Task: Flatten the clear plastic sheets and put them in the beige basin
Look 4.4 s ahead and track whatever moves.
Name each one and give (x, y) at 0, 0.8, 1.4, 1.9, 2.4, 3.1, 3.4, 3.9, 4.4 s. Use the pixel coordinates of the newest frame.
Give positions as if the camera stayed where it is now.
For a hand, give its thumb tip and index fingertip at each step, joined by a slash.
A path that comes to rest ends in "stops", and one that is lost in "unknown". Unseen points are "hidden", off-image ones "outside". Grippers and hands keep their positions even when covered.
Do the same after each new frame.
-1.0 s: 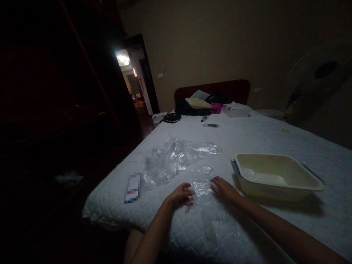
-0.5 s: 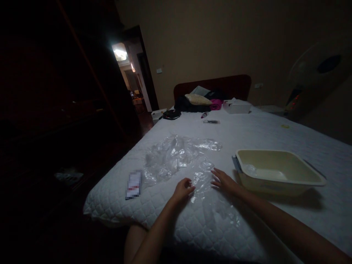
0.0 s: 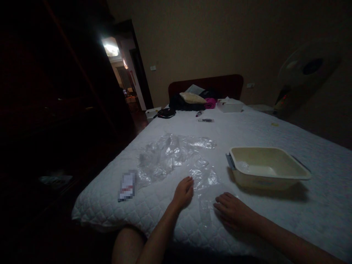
left hand: (192, 187)/(194, 181) (193, 190)/(194, 182) (185, 182)/(186, 179) (179, 191)/(182, 189) (179, 192)/(184, 190) (188, 194)/(192, 190) (190, 190)/(191, 190) (192, 190)/(191, 187) (191, 193)/(193, 189)
right hand: (221, 214)/(215, 208) (224, 190)/(221, 192) (226, 188)/(224, 188) (189, 203)/(187, 202) (191, 203)/(189, 204) (194, 190)/(195, 192) (196, 186)/(197, 188) (203, 183)/(202, 180) (200, 190)/(198, 192)

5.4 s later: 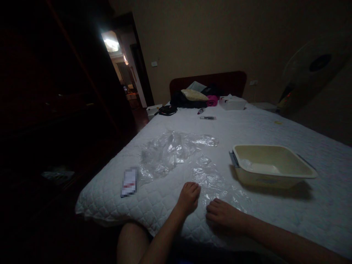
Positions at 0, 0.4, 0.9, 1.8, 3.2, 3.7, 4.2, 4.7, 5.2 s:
clear plastic sheet: (218, 194) (219, 194) (217, 192) (214, 191) (212, 191) (212, 190) (213, 190) (215, 189) (216, 188)
left hand: (198, 195)/(204, 188) (197, 195)/(204, 187) (199, 195)/(204, 190) (200, 196)/(205, 191) (204, 198)/(208, 192) (205, 199)/(208, 195) (204, 198)/(207, 196) (203, 196)/(205, 194) (207, 200)/(211, 194)
right hand: (214, 228)/(211, 221) (213, 212)/(212, 215) (209, 184)/(206, 184) (207, 180)/(209, 183) (207, 175)/(207, 174) (208, 174)/(204, 170) (210, 186)/(206, 185) (219, 215)/(215, 209) (217, 212)/(214, 212)

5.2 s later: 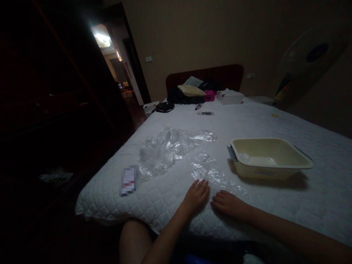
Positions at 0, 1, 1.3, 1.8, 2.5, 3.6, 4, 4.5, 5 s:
right hand: (216, 205)/(213, 206) (218, 170)/(216, 166) (219, 166)/(221, 167) (215, 181)/(213, 180) (230, 214)/(224, 211) (222, 182)/(220, 182) (214, 177)/(212, 178) (212, 180)/(210, 180) (240, 191)/(233, 188)

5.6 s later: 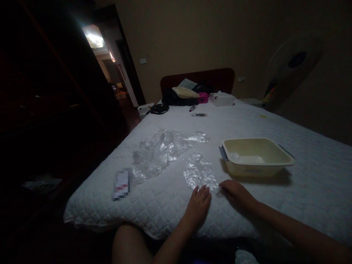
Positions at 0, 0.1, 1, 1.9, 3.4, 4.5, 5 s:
left hand: (209, 201)/(212, 196) (209, 201)/(212, 196) (208, 201)/(212, 194) (205, 200)/(210, 193) (184, 173)/(184, 177) (189, 173)/(187, 173) (187, 175)/(187, 174)
right hand: (224, 191)/(220, 189) (223, 188)/(218, 186) (211, 186)/(210, 186) (214, 191)/(211, 191) (215, 176)/(218, 178) (211, 174)/(211, 173) (211, 174)/(212, 174)

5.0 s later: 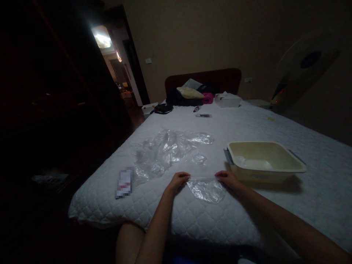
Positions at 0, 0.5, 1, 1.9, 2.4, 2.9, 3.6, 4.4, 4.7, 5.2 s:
left hand: (191, 177)/(190, 176) (187, 178)/(188, 172) (190, 177)/(193, 181) (192, 183)/(189, 182) (191, 183)/(189, 181) (190, 183)/(188, 178) (188, 187)/(193, 184) (186, 194)/(192, 190) (187, 194)/(193, 190) (181, 187)/(186, 182)
right hand: (216, 178)/(216, 177) (218, 172)/(217, 171) (208, 179)/(211, 183) (216, 181)/(220, 185) (215, 183)/(216, 181) (216, 183)/(213, 175) (220, 190)/(216, 190) (225, 198)/(215, 194) (225, 183)/(220, 185) (202, 202)/(201, 186)

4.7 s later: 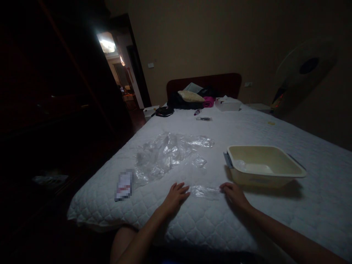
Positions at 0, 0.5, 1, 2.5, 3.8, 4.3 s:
clear plastic sheet: (202, 192) (199, 192) (199, 193) (198, 198) (198, 186) (197, 186)
left hand: (186, 198)/(192, 194) (181, 190)/(185, 186) (194, 209)/(197, 194) (191, 205)/(196, 200) (193, 190)/(194, 190) (192, 190)/(192, 183)
right hand: (224, 188)/(219, 189) (201, 206)/(200, 190) (208, 208)/(204, 189) (209, 206)/(199, 201) (203, 191)/(203, 193) (203, 188)/(204, 189)

